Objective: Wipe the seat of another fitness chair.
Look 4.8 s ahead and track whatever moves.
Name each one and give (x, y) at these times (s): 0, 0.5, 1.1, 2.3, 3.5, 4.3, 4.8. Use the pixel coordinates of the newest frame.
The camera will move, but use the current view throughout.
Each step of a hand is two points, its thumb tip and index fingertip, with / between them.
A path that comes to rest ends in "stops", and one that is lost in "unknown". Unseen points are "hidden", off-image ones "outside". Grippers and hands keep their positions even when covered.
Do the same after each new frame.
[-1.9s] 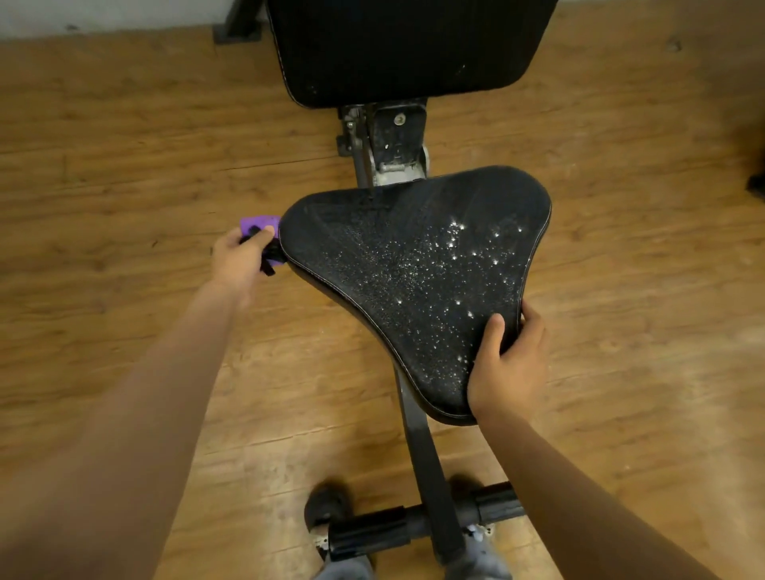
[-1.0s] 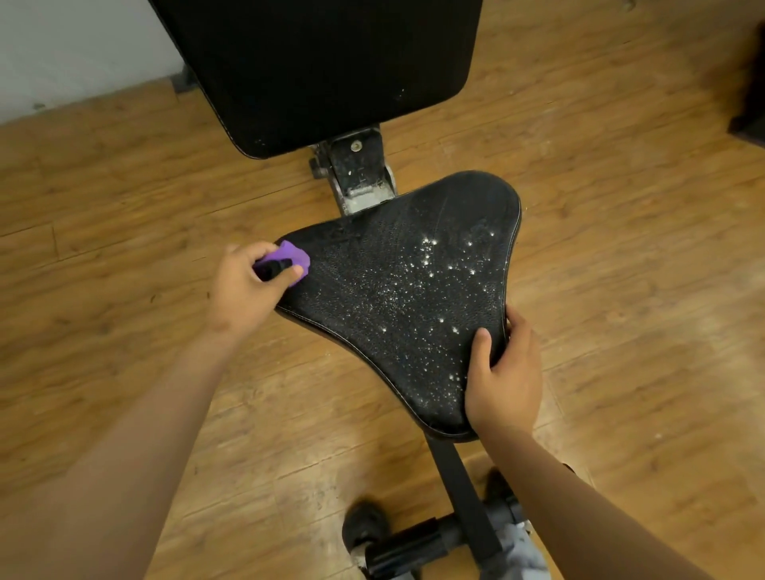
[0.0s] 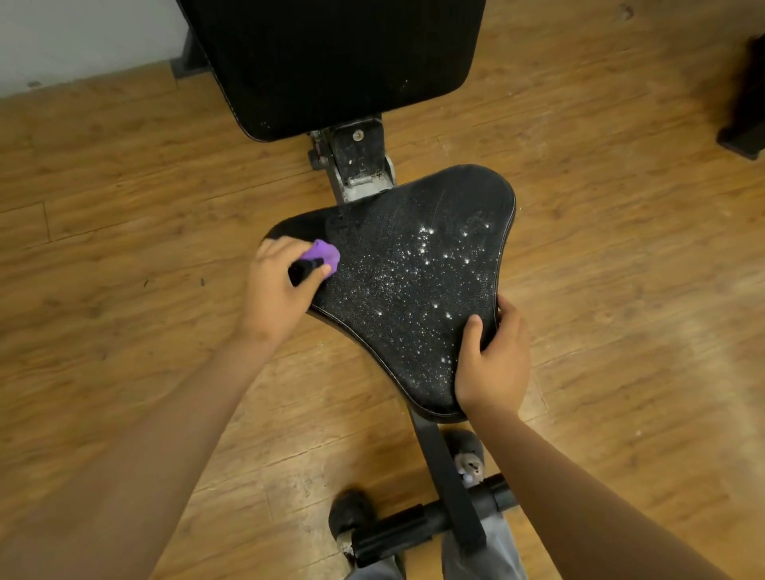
purple towel with black trim: (317, 259) (306, 277) (365, 313) (306, 209) (379, 212) (350, 214) (328, 218)
left hand: (327, 265)/(320, 246) (317, 281)/(307, 268) (378, 318)/(368, 303) (319, 216)/(308, 207) (387, 223)/(384, 208) (298, 228)/(286, 221) (301, 230)/(287, 222)
right hand: (475, 315)/(494, 292) (474, 317)/(497, 293) (470, 316)/(498, 293) (482, 312)/(500, 294) (463, 337)/(494, 310) (356, 225)/(342, 176) (330, 226)/(330, 202)

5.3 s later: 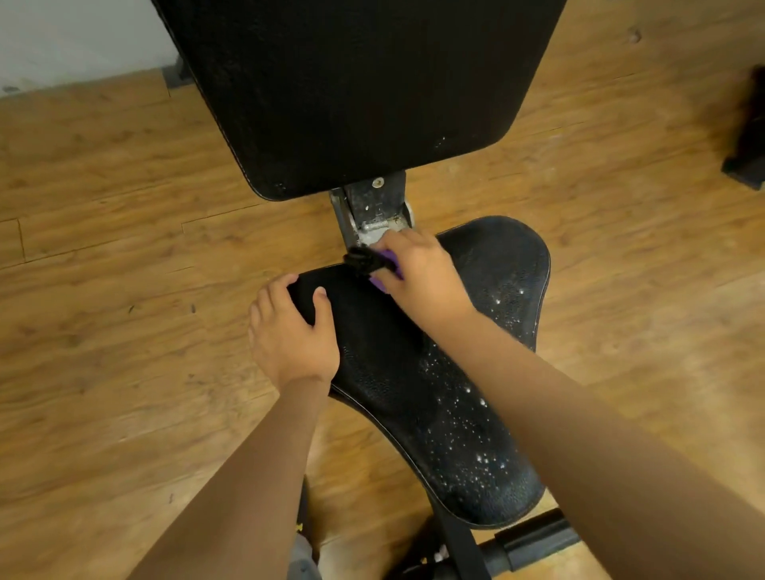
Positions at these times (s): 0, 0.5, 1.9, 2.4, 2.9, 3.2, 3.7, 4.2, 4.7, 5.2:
purple towel with black trim: (378, 264) (444, 262) (506, 326) (508, 339) (535, 357) (543, 423) (567, 479) (523, 468) (485, 373) (462, 306)
left hand: (316, 288)/(294, 278) (317, 287)/(294, 276) (323, 285)/(294, 275) (322, 285)/(292, 274) (321, 283)/(292, 274) (387, 335)/(378, 314) (391, 352)/(390, 328) stops
right hand: (378, 271)/(377, 250) (439, 270)/(442, 253) (489, 331)/(494, 314) (490, 343)/(501, 332) (519, 349)/(527, 357) (526, 417)/(537, 421) (547, 476)/(555, 477) (513, 466)/(522, 445) (475, 377)/(482, 368) (460, 311)/(464, 300)

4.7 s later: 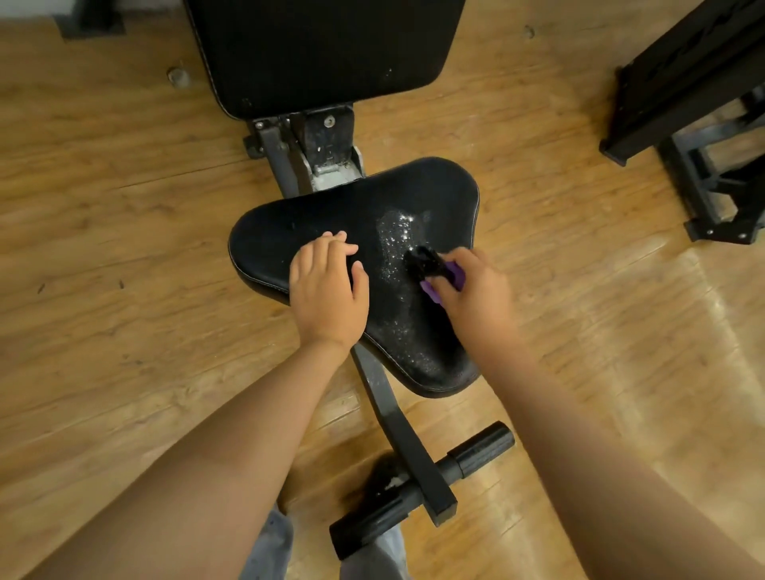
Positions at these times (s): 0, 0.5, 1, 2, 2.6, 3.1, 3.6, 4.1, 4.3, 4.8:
purple towel with black trim: (436, 273) (413, 224) (400, 186) (433, 187) (452, 186) (415, 181) (439, 305) (443, 375) (381, 319) (391, 314)
left hand: (353, 262)/(352, 251) (355, 262)/(354, 248) (298, 237)/(293, 219) (293, 237)/(292, 220) (296, 236)/(293, 220) (297, 239)/(294, 224) (296, 240)/(293, 222) stops
right hand: (429, 277)/(434, 269) (412, 228)/(415, 219) (398, 192)/(402, 180) (426, 195)/(437, 191) (448, 181)/(452, 158) (407, 178)/(417, 155) (424, 303)/(430, 289) (429, 383)/(437, 360) (371, 323)/(380, 301) (383, 316)/(395, 295)

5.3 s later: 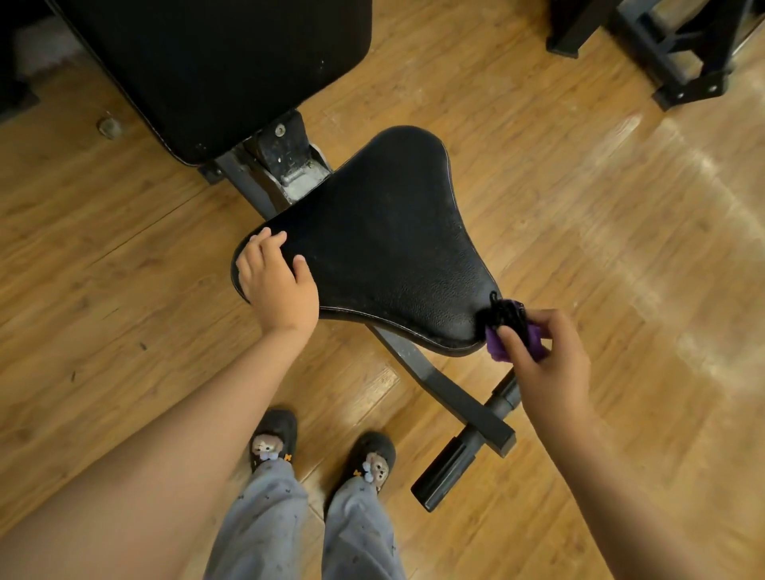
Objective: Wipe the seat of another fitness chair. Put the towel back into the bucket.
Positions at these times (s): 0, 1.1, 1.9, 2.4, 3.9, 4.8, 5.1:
purple towel with black trim: (512, 331) (282, 264) (283, 283) (415, 194) outside hidden outside
left hand: (291, 257)/(280, 234) (267, 282)/(232, 255) (249, 293)/(232, 264) (288, 237)/(281, 218) (314, 579)/(349, 536) outside outside
right hand: (501, 328)/(514, 315) (274, 260)/(287, 243) (282, 282)/(291, 258) (411, 186)/(418, 183) outside unknown

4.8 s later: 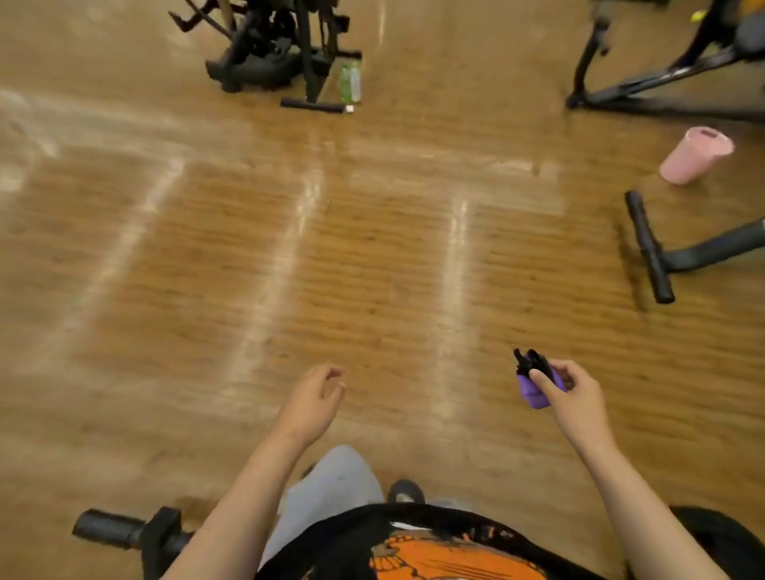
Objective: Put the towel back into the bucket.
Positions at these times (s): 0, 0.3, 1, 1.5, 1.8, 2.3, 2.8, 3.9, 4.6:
purple towel with black trim: (538, 380) (521, 358) (518, 228) (611, 130) (616, 114) (680, 69) (763, 45) outside outside
left hand: (342, 382)/(343, 370) (352, 311)/(359, 309) (420, 191)/(424, 195) (515, 100)/(518, 101) (544, 92)/(548, 92) (609, 37)/(608, 42) (683, 18)/(682, 22) outside outside
right hand: (534, 372)/(536, 369) (519, 351)/(524, 350) (517, 224)/(521, 223) (613, 126)/(614, 128) (619, 109)/(619, 112) (684, 63)/(685, 69) outside outside outside

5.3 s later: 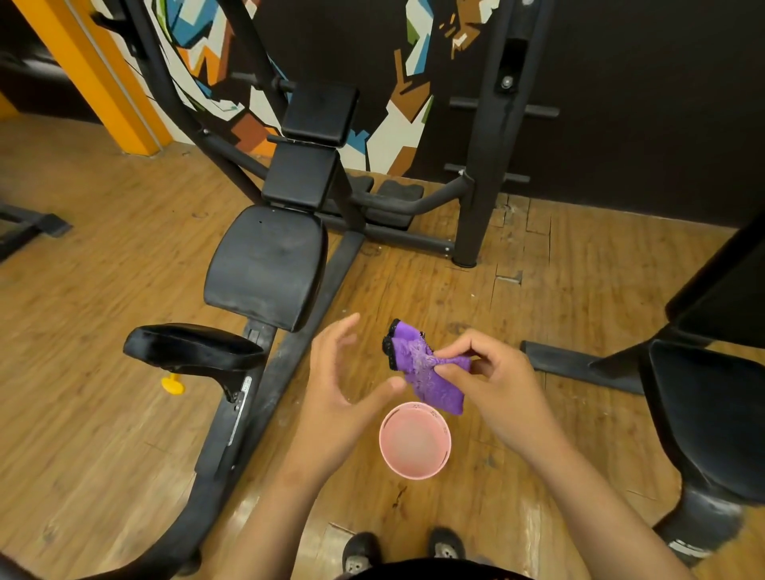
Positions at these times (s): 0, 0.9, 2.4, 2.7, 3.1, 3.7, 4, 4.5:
purple towel with black trim: (424, 367) (438, 390) (394, 394) (382, 388) (381, 361) (352, 378) (349, 372) (359, 358)
left hand: (402, 383)/(367, 321) (428, 401)/(424, 386) (383, 354)/(378, 352) (369, 340)/(378, 337) (352, 325)/(358, 322) (350, 329)/(355, 327) (326, 329)/(335, 327) (340, 329)/(353, 332)
right hand: (436, 368)/(436, 367) (461, 375)/(461, 373) (409, 372)/(383, 355) (401, 365)/(401, 364) (448, 329)/(449, 336) (395, 372)/(381, 381) (392, 368)/(383, 370) (342, 385)/(357, 371)

